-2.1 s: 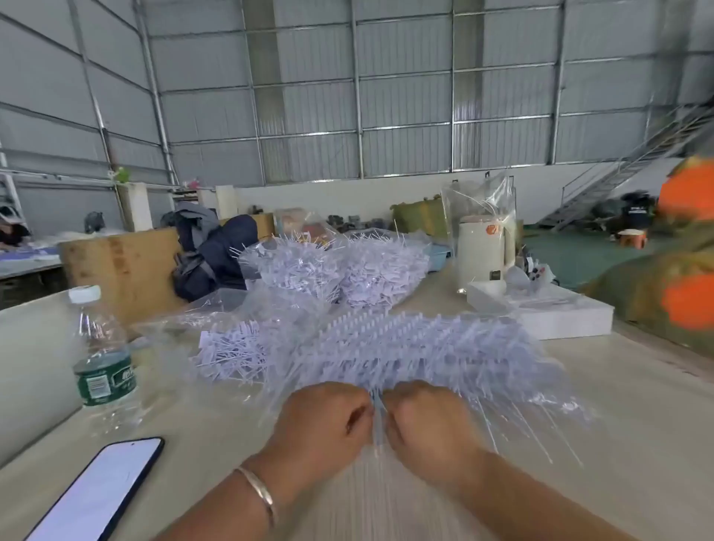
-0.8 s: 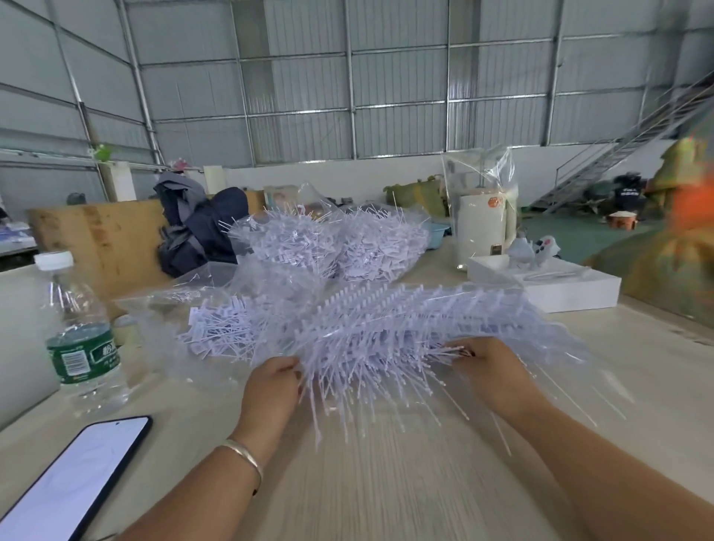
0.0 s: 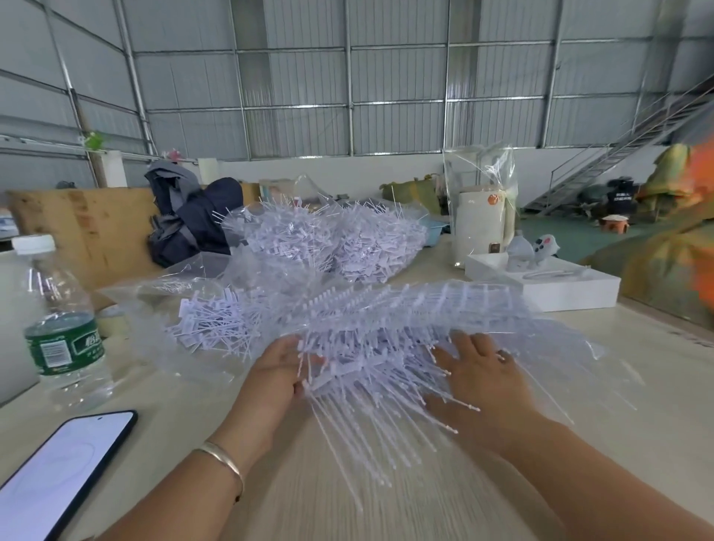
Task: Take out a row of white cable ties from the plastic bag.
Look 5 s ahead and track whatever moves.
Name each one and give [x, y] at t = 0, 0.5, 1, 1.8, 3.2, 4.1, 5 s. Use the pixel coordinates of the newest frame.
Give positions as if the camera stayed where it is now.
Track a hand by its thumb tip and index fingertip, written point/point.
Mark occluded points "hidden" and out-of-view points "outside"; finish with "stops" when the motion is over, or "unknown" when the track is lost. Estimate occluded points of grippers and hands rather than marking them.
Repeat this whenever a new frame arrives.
row of white cable ties: [374, 363] [381, 362] [430, 365] [419, 413] [536, 331] [461, 345] [482, 353]
left hand: [309, 361]/[313, 337] [338, 367]/[349, 340] [399, 383]/[412, 375] [421, 392]/[421, 352] [393, 349]/[403, 347] [346, 354]/[351, 355] [356, 349]/[360, 354]
right hand: [416, 388]/[422, 343] [412, 389]/[425, 346] [424, 379]/[421, 345] [438, 392]/[434, 361] [536, 333]/[582, 311] [383, 339]/[375, 347] [390, 338]/[407, 360]

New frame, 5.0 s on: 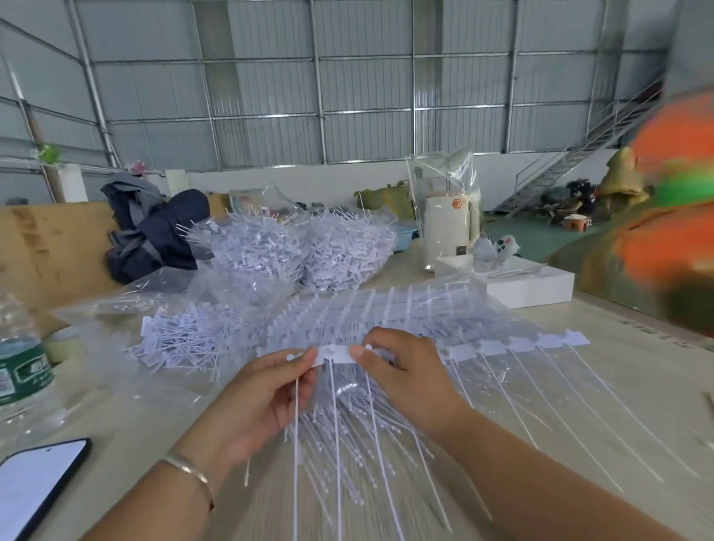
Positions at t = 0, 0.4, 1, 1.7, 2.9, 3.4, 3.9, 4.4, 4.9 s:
row of white cable ties: [441, 352] [440, 354] [423, 354] [453, 364] [430, 351] [424, 357] [421, 354] [429, 355] [433, 352]
bunch of separated white cable ties: hidden hidden hidden [286, 410] [283, 414] [292, 420] [313, 420] [280, 408] [289, 404]
left hand: [318, 357]/[323, 362] [310, 358]/[317, 360] [342, 374]/[353, 376] [326, 393]/[294, 379] [320, 373]/[316, 379] [337, 385]/[328, 385] [347, 408]/[348, 404] [320, 369]/[308, 379] [327, 375]/[305, 376]
right hand: [352, 344]/[371, 364] [356, 343]/[375, 366] [346, 368]/[348, 381] [355, 358]/[372, 368] [355, 347]/[381, 358] [348, 353]/[388, 372] [336, 361]/[367, 380] [352, 361]/[352, 350] [358, 357]/[372, 365]

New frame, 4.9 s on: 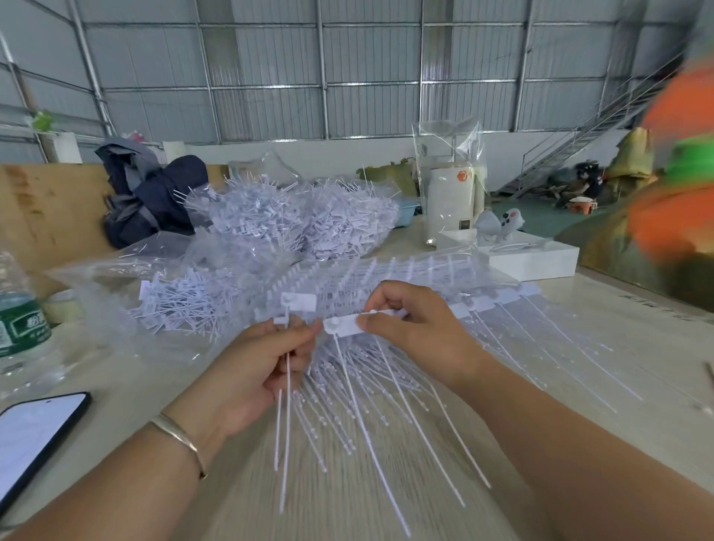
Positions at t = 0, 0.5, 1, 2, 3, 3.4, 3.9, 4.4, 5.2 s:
row of white cable ties: [433, 312] [430, 313] [412, 316] [415, 318] [405, 321] [405, 327] [400, 327] [411, 318] [411, 324]
left hand: [325, 331]/[303, 333] [332, 331]/[328, 343] [331, 340]/[321, 336] [313, 292]/[306, 327] [325, 329]/[327, 337] [328, 337]/[335, 341] [343, 339]/[344, 352] [327, 330]/[310, 330] [320, 301]/[327, 336]
right hand: [357, 316]/[371, 324] [349, 320]/[358, 323] [348, 315]/[360, 327] [341, 311]/[362, 322] [359, 314]/[385, 331] [357, 325]/[369, 342] [350, 337]/[360, 353] [357, 321]/[366, 323] [363, 333]/[368, 328]

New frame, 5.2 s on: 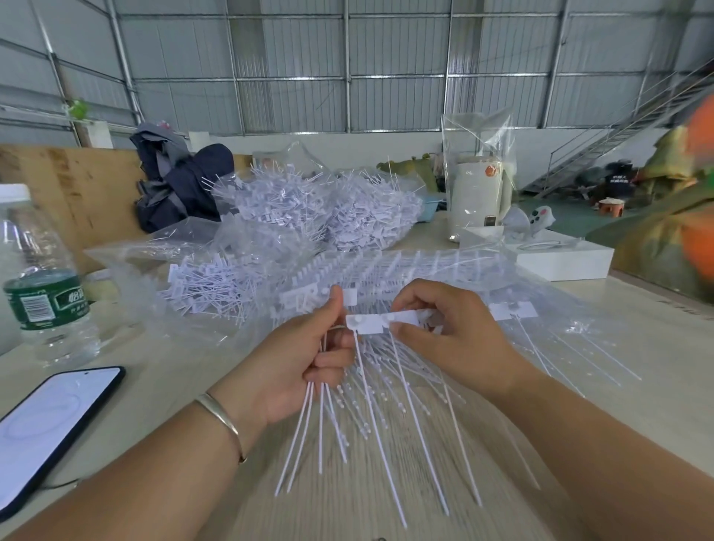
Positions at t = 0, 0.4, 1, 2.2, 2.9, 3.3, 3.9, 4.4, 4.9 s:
row of white cable ties: [441, 317] [440, 318] [434, 311] [432, 313] [423, 309] [430, 310] [414, 304] [418, 306] [426, 308]
bunch of separated white cable ties: [317, 351] [314, 358] [317, 354] [310, 337] [307, 342] [318, 339] [320, 338] [340, 336] [328, 342]
left hand: [349, 289]/[354, 325] [368, 326]/[356, 331] [363, 321]/[351, 329] [370, 332]/[361, 329] [337, 313]/[332, 329] [368, 321]/[351, 323] [356, 303]/[353, 325] [377, 306]/[367, 334] [360, 308]/[347, 324]
right hand: [391, 324]/[396, 319] [380, 328]/[394, 317] [397, 310]/[436, 321] [399, 309]/[421, 323] [402, 307]/[401, 305] [409, 306]/[400, 304] [402, 292]/[421, 320] [378, 309]/[372, 322] [395, 301]/[417, 317]

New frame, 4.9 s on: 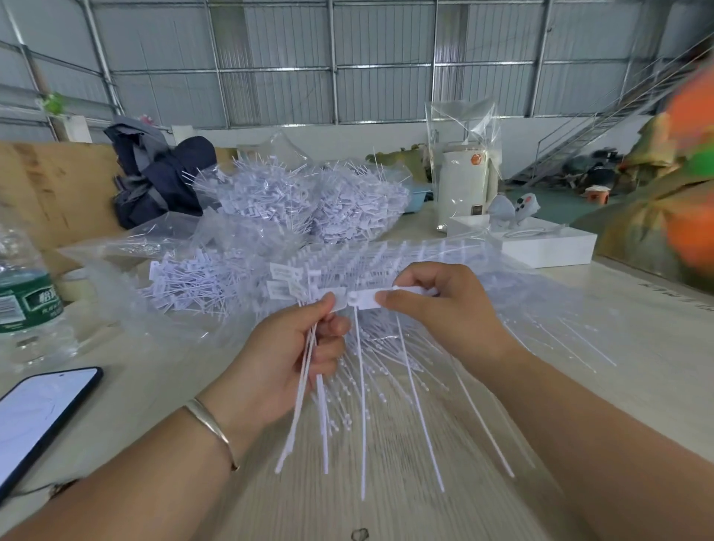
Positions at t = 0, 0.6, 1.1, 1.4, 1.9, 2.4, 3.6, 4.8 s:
row of white cable ties: [407, 297] [411, 316] [401, 293] [392, 301] [391, 299] [391, 309] [388, 309] [378, 300]
bunch of separated white cable ties: [309, 335] [314, 350] [309, 341] [301, 348] [300, 348] [310, 351] [305, 349] [312, 346]
left hand: [341, 299]/[328, 316] [363, 324]/[339, 325] [358, 306]/[334, 316] [345, 289]/[339, 318] [351, 311]/[326, 320] [370, 320]/[341, 336] [341, 284]/[336, 318] [359, 296]/[357, 318]
right hand: [375, 291]/[399, 306] [404, 307]/[408, 323] [381, 278]/[403, 297] [391, 293]/[393, 305] [382, 286]/[412, 306] [370, 304]/[378, 322] [396, 306]/[388, 302] [374, 292]/[377, 299]

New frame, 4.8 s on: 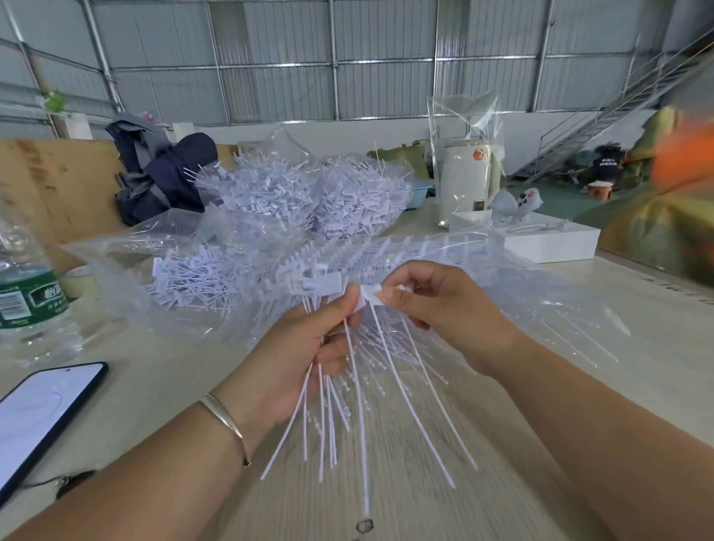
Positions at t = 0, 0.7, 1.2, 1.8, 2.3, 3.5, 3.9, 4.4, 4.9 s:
row of white cable ties: [382, 294] [401, 341] [401, 305] [387, 310] [377, 283] [378, 294] [386, 307] [395, 316] [392, 284]
bunch of separated white cable ties: [316, 340] [330, 353] [318, 347] [320, 343] [307, 337] [320, 335] [322, 343] [335, 350] [324, 333]
left hand: [362, 290]/[360, 312] [388, 354]/[354, 357] [385, 330]/[357, 336] [370, 290]/[357, 319] [354, 295]/[339, 310] [373, 300]/[371, 319] [383, 322]/[367, 341] [388, 332]/[377, 352] [380, 303]/[358, 338]
right hand: [377, 287]/[380, 294] [404, 311]/[391, 328] [399, 292]/[393, 296] [376, 300]/[386, 306] [395, 274]/[396, 288] [381, 284]/[384, 298] [380, 294]/[406, 305] [381, 318]/[405, 322] [389, 267]/[395, 296]

